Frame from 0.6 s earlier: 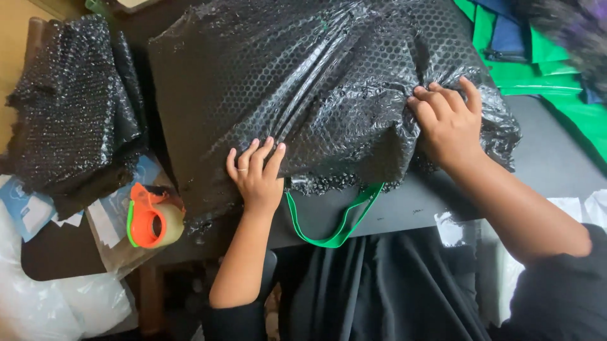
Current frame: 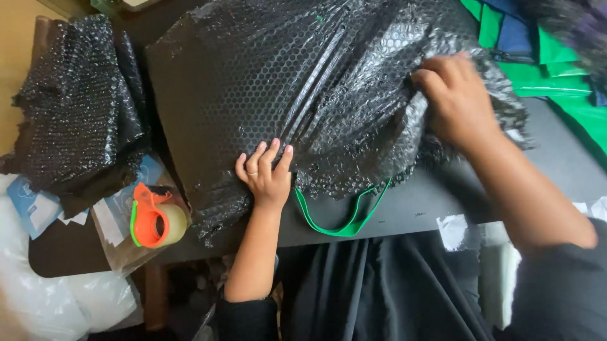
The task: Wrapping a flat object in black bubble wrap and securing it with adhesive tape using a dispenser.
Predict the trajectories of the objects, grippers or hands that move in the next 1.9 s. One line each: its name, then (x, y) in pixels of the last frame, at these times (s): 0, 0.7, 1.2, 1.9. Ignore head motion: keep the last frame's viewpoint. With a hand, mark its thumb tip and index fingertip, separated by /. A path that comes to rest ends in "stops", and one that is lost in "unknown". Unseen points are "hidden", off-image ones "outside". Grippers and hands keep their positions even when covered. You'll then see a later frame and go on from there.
left hand: (284, 150)/(291, 150) (280, 154)/(291, 151) (280, 159)/(291, 152) (280, 163)/(291, 150)
right hand: (439, 98)/(422, 77) (483, 96)/(476, 78) (486, 92)/(493, 80) (433, 215)/(419, 184)

